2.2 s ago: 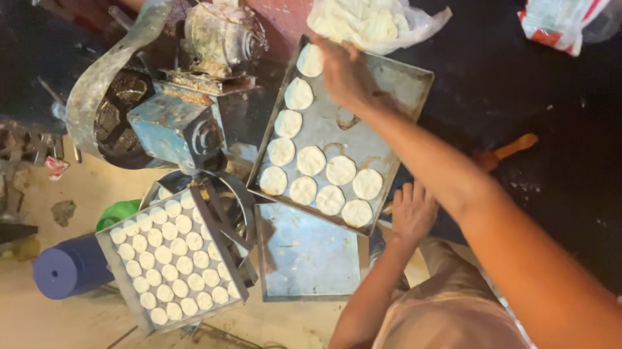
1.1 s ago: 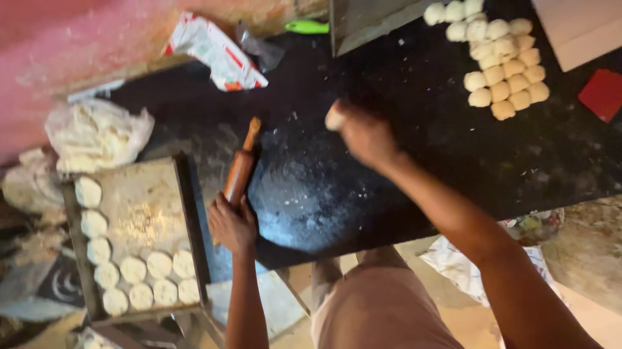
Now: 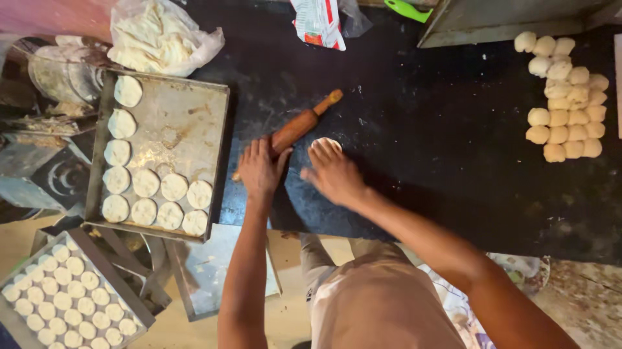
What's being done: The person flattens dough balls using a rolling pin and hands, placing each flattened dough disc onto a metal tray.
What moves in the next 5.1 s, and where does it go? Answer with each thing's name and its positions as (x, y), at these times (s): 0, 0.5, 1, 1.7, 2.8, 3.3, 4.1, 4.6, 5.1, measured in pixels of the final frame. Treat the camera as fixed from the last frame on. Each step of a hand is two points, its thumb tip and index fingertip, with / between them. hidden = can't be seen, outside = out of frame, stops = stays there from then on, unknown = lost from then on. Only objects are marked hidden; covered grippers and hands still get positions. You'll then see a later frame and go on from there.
wooden rolling pin: (290, 134) (305, 148) (264, 156) (281, 152) (281, 131) (288, 131) (291, 128) (292, 130) (322, 152)
piece of white dough: (326, 149) (327, 145) (329, 158) (147, 145) (169, 146) stops
piece of white dough: (525, 42) (525, 42) (525, 42) hidden (519, 30) (367, 113) (332, 144) (330, 146) (340, 150)
left hand: (289, 150)/(265, 135) (308, 155)/(286, 130) (261, 175)/(238, 161) (274, 182)/(264, 159) (281, 146)/(259, 133) (285, 147)/(263, 135) (289, 147)/(268, 131) (288, 149)/(269, 131) (317, 162)/(296, 146)
right hand: (307, 174)/(318, 145) (350, 118)/(351, 115) (312, 155)/(315, 154) (153, 157)/(148, 146) (509, 42)/(511, 35) (372, 123)/(363, 109) (335, 159)/(335, 133) (320, 168)/(327, 132) (355, 126)/(353, 121)

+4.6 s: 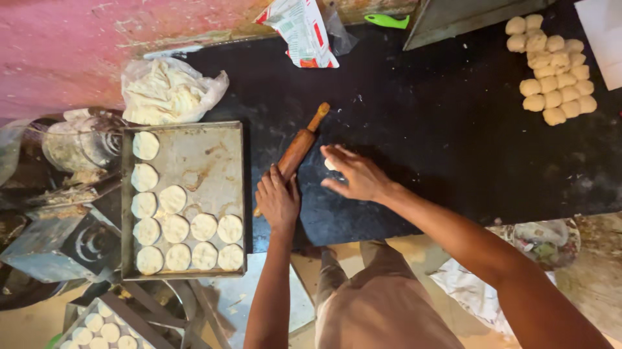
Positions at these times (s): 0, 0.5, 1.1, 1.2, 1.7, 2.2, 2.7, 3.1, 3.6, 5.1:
wooden rolling pin: (293, 157) (325, 170) (302, 185) (282, 183) (305, 183) (315, 177) (303, 182) (308, 162) (301, 161) (344, 168)
piece of white dough: (331, 163) (343, 163) (339, 167) (335, 168) (191, 182) (182, 166) (191, 170) stops
piece of white dough: (516, 43) (516, 43) (516, 43) (516, 43) (516, 43) (516, 43) (516, 43) (455, 87) (376, 144) (360, 159)
left hand: (293, 175)/(271, 163) (323, 180)/(299, 170) (306, 203)/(286, 190) (293, 200)/(270, 196) (304, 203)/(282, 194) (312, 206)/(297, 194) (306, 200)/(286, 191) (312, 177)/(291, 169) (306, 176)/(284, 172) (345, 177)/(319, 167)
right hand: (328, 185)/(326, 150) (350, 138)/(348, 134) (345, 154)/(345, 137) (338, 164)/(335, 153) (209, 181)/(199, 179) (176, 189)/(165, 165) (376, 116)/(382, 133) (525, 39)/(529, 32) (380, 165)/(373, 151) (365, 131)/(362, 129)

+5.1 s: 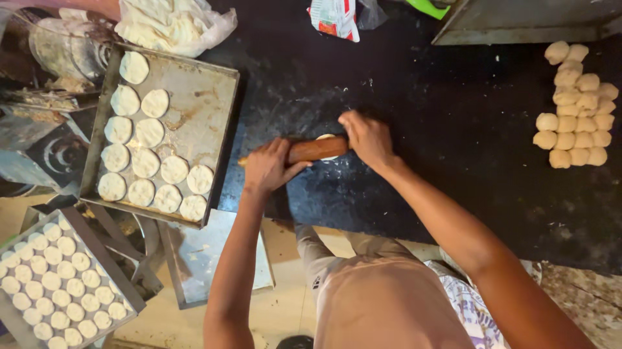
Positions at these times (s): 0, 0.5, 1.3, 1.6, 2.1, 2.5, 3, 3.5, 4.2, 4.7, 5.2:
wooden rolling pin: (309, 150) (283, 164) (285, 153) (284, 155) (278, 152) (281, 144) (279, 139) (281, 138) (294, 133) (316, 157) (273, 153)
piece of white dough: (328, 146) (318, 153) (150, 69) (154, 70) (172, 77) stops
piece of white dough: (556, 52) (556, 52) (556, 52) (556, 52) (556, 52) (565, 66) (394, 134) (348, 135) (331, 149) (334, 148) (307, 160)
left hand: (308, 160)/(285, 141) (282, 179)/(265, 158) (275, 174)/(261, 159) (272, 174)/(261, 157) (272, 171)/(258, 155) (278, 163)/(259, 147) (280, 159)/(258, 147) (279, 159)/(259, 143) (292, 155)/(271, 138) (310, 172)/(295, 147) (272, 175)/(251, 161)
right hand: (342, 119)/(340, 116) (330, 140)/(337, 121) (165, 75)/(147, 65) (141, 85)/(138, 69) (405, 101)/(411, 120) (553, 70)/(561, 59) (387, 150)/(396, 125) (352, 143)/(349, 119) (323, 169)/(327, 139) (353, 124)/(352, 117) (301, 160)/(301, 153)

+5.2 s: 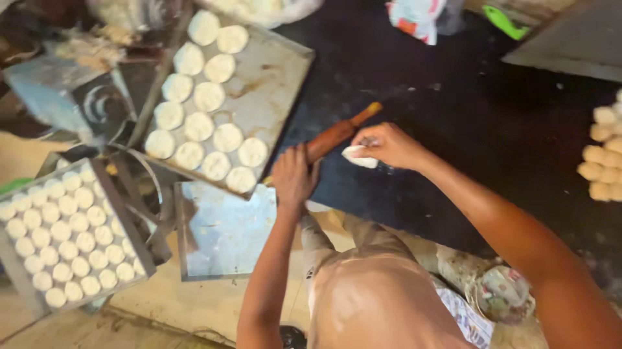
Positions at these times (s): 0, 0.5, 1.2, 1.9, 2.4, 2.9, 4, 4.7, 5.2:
wooden rolling pin: (325, 142) (347, 146) (339, 141) (346, 121) (351, 129) (356, 123) (357, 166) (340, 147) (346, 155)
piece of white dough: (360, 156) (244, 106) (249, 115) stops
piece of white dough: hidden hidden hidden (438, 136) (391, 156) (389, 150) (381, 145) (273, 126) (276, 129)
left hand: (318, 164)/(301, 146) (330, 172)/(322, 156) (334, 153)/(320, 144) (346, 137)/(325, 124) (348, 142)/(329, 127) (349, 142)/(332, 125) (348, 175)/(337, 150) (332, 165)/(318, 155) (333, 171)/(324, 160)
right hand: (353, 155)/(353, 148) (262, 109)/(251, 102) (423, 126)/(426, 141) (453, 156)/(454, 134) (405, 155)/(391, 143) (388, 162)/(385, 136) (410, 137)/(415, 123) (276, 129)/(277, 133) (310, 130)/(312, 122)

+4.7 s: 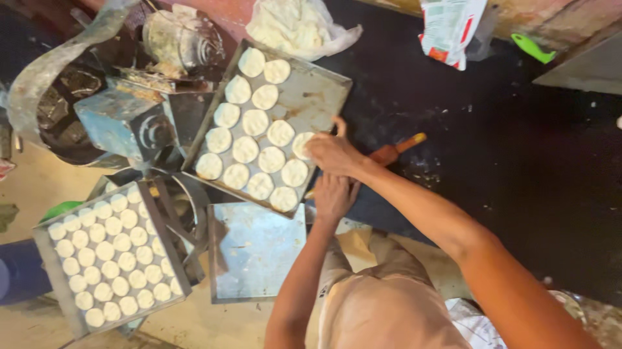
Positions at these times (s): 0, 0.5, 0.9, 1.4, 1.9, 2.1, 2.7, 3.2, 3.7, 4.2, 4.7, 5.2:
wooden rolling pin: (369, 164) (375, 171) (384, 146) (388, 133) (389, 134) (393, 132) (400, 161) (356, 160) (372, 166) (374, 165) (371, 160) (367, 150)
piece of white dough: outside outside outside (484, 159) (432, 166) (434, 170) (424, 166) (419, 165) (292, 107) (291, 107) (293, 116) (293, 116)
piece of white dough: outside outside outside outside outside outside outside outside outside outside outside (588, 149)
left hand: (361, 181)/(347, 172) (363, 187)/(354, 176) (381, 158)/(366, 142) (386, 148)/(367, 134) (389, 148)/(369, 135) (388, 150)/(372, 133) (401, 162)/(377, 147) (360, 181)/(342, 166) (362, 184)/(347, 166) (361, 183)/(350, 164) (368, 174)/(350, 165) (369, 162)/(350, 148)
right hand: (309, 148)/(310, 152) (344, 147)/(344, 141) (571, 146)/(576, 141) (492, 169)/(487, 150) (428, 173)/(417, 160) (417, 195)/(421, 156) (435, 130)/(436, 133) (421, 160)/(427, 153) (307, 121)/(299, 115) (277, 126)/(282, 105) (449, 149)/(450, 165) (572, 163)/(569, 154)

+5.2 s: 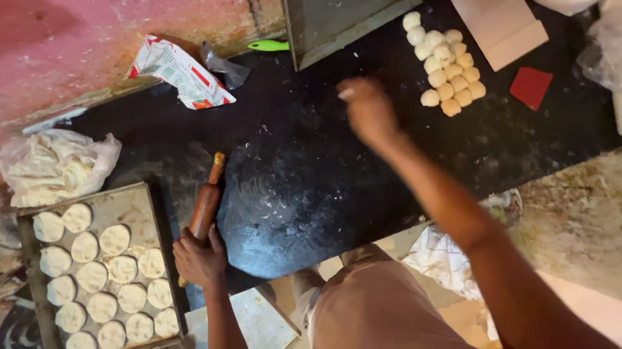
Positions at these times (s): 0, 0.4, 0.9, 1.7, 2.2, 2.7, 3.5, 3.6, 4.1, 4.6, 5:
wooden rolling pin: (202, 215) (203, 216) (204, 214) (226, 213) (235, 216) (211, 233) (226, 229) (227, 235) (221, 207) stops
piece of white dough: (347, 93) (272, 168) (246, 190) (247, 204) (247, 203) (255, 210) (150, 232) stops
piece of white dough: (437, 79) (437, 79) (437, 79) (437, 79) (437, 79) hidden hidden hidden hidden (318, 151) (280, 152)
left hand: (212, 223)/(185, 227) (213, 228)/(186, 231) (215, 226)/(187, 228) (236, 222)/(211, 226) (243, 226)/(215, 220) (220, 245)/(192, 247) (226, 251)/(209, 248) (228, 252)/(209, 248) (227, 220)/(201, 217) stops
right hand: (353, 105)/(346, 100) (281, 171)/(266, 156) (254, 191)/(240, 184) (234, 179)/(231, 178) (234, 172)/(244, 170) (246, 216)/(246, 209) (151, 248)/(149, 245) (182, 235)/(180, 229) (421, 65)/(422, 62) (325, 151)/(315, 140) (289, 162)/(272, 149)

